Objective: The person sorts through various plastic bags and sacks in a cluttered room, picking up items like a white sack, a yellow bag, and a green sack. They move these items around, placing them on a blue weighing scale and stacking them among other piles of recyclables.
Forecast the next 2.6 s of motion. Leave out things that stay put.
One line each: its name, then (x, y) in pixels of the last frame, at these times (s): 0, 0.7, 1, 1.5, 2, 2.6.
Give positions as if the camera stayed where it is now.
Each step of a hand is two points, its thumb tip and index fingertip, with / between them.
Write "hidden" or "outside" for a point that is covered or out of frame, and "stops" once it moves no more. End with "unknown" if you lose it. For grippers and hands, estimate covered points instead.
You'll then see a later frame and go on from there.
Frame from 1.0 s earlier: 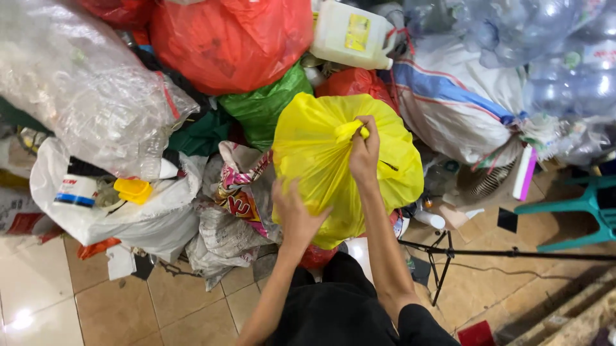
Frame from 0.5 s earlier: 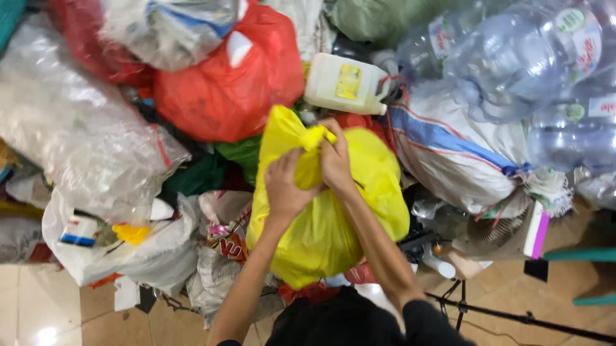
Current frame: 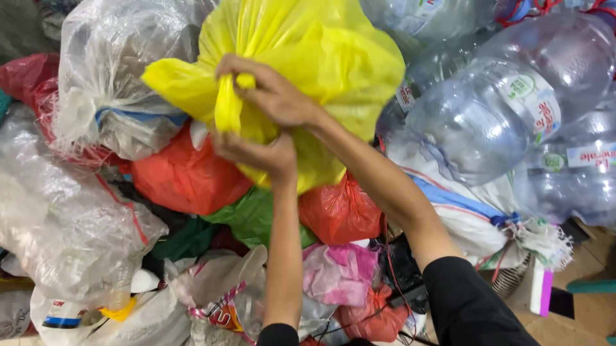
yellow plastic bag: (298, 82) (306, 96) (308, 101) (326, 115) stops
left hand: (274, 111)/(229, 121) (308, 119)/(287, 99) (298, 137)/(283, 118) (304, 288)/(282, 268) (248, 339)/(222, 331) outside
right hand: (240, 95)/(220, 80) (329, 127)/(330, 107) (328, 140)/(328, 120) (327, 280)/(327, 262) (271, 279)/(267, 258) (220, 326)/(215, 319)

